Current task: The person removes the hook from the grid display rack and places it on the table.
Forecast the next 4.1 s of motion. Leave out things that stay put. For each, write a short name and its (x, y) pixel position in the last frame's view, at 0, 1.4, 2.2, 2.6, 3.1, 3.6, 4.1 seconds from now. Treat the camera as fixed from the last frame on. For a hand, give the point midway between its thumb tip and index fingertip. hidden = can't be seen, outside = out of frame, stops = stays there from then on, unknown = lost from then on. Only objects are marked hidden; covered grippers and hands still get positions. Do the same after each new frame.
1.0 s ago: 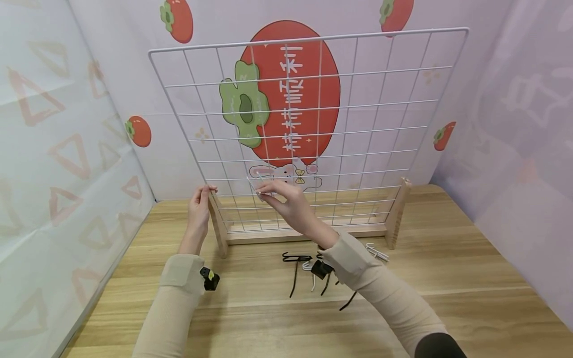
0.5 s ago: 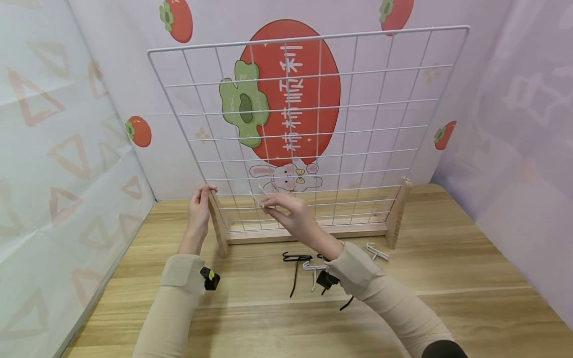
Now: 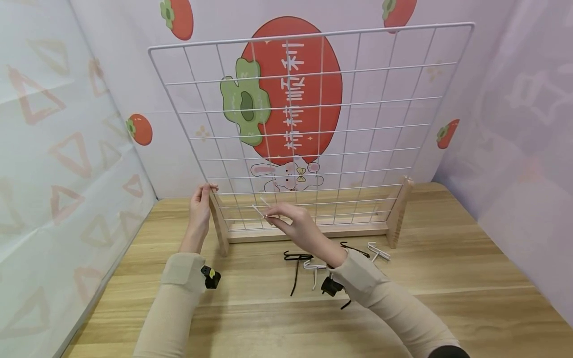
white metal hook: (263, 210) (267, 246) (269, 262) (270, 266) (271, 268) stops
right hand: (265, 220) (269, 251) (269, 267) (270, 272) (273, 274) (275, 277) (276, 282)

